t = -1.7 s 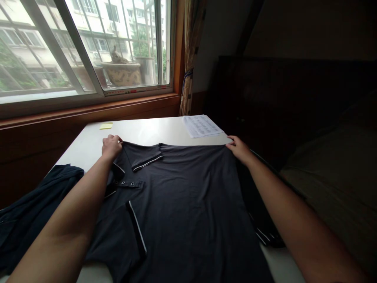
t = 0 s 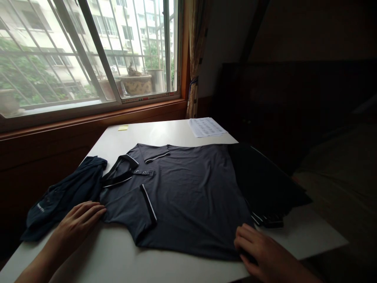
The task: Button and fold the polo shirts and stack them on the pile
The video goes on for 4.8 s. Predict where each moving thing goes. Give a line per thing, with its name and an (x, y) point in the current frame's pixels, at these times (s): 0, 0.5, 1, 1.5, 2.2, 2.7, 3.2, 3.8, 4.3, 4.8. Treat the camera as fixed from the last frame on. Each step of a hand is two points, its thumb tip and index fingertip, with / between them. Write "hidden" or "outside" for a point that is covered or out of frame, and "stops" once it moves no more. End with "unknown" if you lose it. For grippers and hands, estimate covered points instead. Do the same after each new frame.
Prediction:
dark grey polo shirt with white trim: (180, 195) (181, 210) (182, 216) (181, 212) (180, 204) (179, 200) (177, 198) (178, 199) (179, 213) (179, 217)
right hand: (248, 253)/(240, 253) (273, 270)/(269, 272) (241, 171)/(240, 172) (218, 147)/(220, 145) (218, 138)/(219, 138) (216, 133)/(218, 133) (219, 134)/(220, 134) (246, 147)/(245, 146) (273, 190)/(270, 187) (279, 229)/(282, 234)

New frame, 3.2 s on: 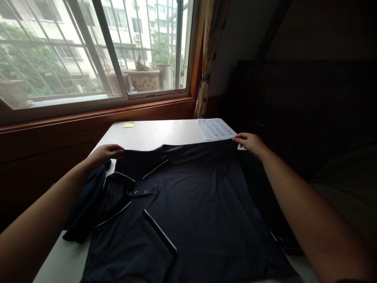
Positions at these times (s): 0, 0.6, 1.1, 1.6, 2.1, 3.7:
dark grey polo shirt with white trim: (184, 206) (186, 211) (184, 222) (184, 225) (187, 229) (182, 227)
left hand: (126, 152)/(124, 152) (99, 178)/(102, 172) unknown
right hand: (233, 139)/(234, 139) (268, 158)/(266, 156) (300, 212)/(296, 208) (307, 261)/(309, 267) (132, 273)/(143, 234) (161, 263)/(160, 253)

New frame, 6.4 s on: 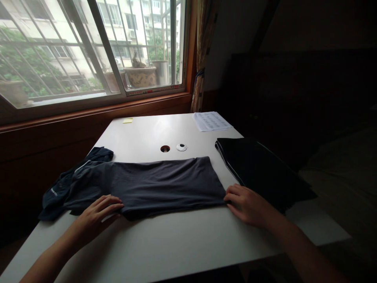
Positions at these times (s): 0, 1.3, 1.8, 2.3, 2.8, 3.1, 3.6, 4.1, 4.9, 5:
left hand: (117, 215)/(123, 208) (125, 218)/(130, 214) (122, 169)/(123, 159) (126, 172)/(126, 159) (141, 176)/(144, 165) (127, 188)/(133, 177) (117, 212)/(124, 210) (117, 215)/(123, 216) (146, 186)/(149, 173) (151, 180)/(151, 167)
right hand: (231, 203)/(225, 203) (239, 202)/(231, 204) (205, 162)/(204, 156) (210, 161)/(209, 159) (175, 182)/(171, 170) (189, 183)/(184, 173) (207, 205)/(204, 204) (224, 202)/(216, 205) (198, 180)/(192, 174) (187, 176)/(183, 167)

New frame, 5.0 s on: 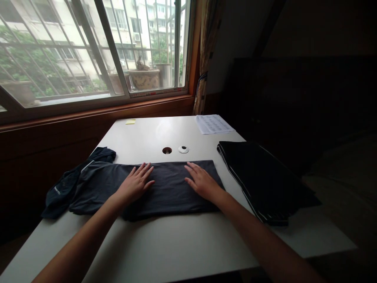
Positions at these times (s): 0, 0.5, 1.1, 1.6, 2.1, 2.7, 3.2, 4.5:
dark grey polo shirt with white trim: (153, 189) (153, 188) (154, 189) (153, 188) (153, 189) (151, 189) (171, 190) (189, 192)
left hand: (153, 182)/(153, 168) (139, 172)/(137, 160) (134, 175)/(134, 163) (127, 223)/(136, 207) (126, 215)/(136, 208) (127, 215)/(136, 213) (157, 218)/(167, 217) (128, 180)/(125, 173)
right hand: (189, 179)/(185, 169) (193, 180)/(193, 168) (201, 181)/(200, 169) (216, 183)/(220, 169) (216, 175)/(220, 167) (212, 173)/(209, 164) (231, 156)/(227, 148) (246, 168)/(244, 157)

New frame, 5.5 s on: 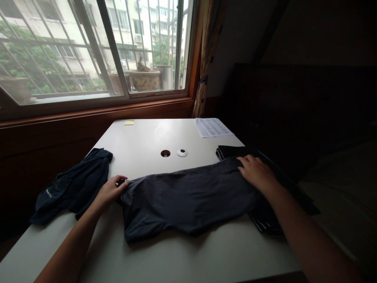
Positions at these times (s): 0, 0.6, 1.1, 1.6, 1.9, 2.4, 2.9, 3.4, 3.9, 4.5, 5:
left hand: (128, 183)/(127, 180) (124, 182)/(124, 180) (147, 191)/(151, 179) (150, 196)/(156, 183) (161, 196)/(162, 180) (157, 202)/(161, 185) (152, 203)/(156, 187) unknown
right hand: (238, 169)/(235, 160) (151, 194)/(150, 177) (154, 195)/(151, 179) (164, 197)/(160, 181) (175, 191)/(172, 175) (211, 169)/(211, 160) (237, 160)/(244, 161) (241, 159)/(243, 160) (222, 168)/(216, 160) (239, 168)/(236, 158) (239, 167)/(237, 158)

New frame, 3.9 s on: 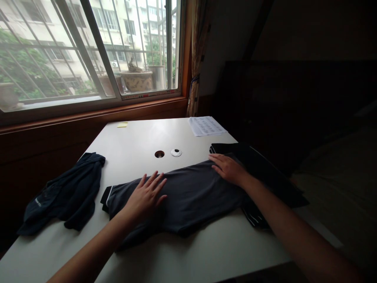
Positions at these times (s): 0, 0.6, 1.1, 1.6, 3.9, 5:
dark grey polo shirt with white trim: (183, 197) (184, 196) (183, 198) (184, 196) (184, 200) (153, 210)
left hand: (166, 197)/(168, 181) (174, 202)/(177, 186) (210, 238)/(216, 212) (209, 251)/(216, 220) (111, 217)/(121, 206) (107, 207)/(110, 196)
right hand: (214, 166)/(209, 158) (232, 164)/(230, 155) (232, 164)/(230, 155) (212, 187)/(207, 173) (254, 169)/(256, 165) (193, 202)/(188, 183)

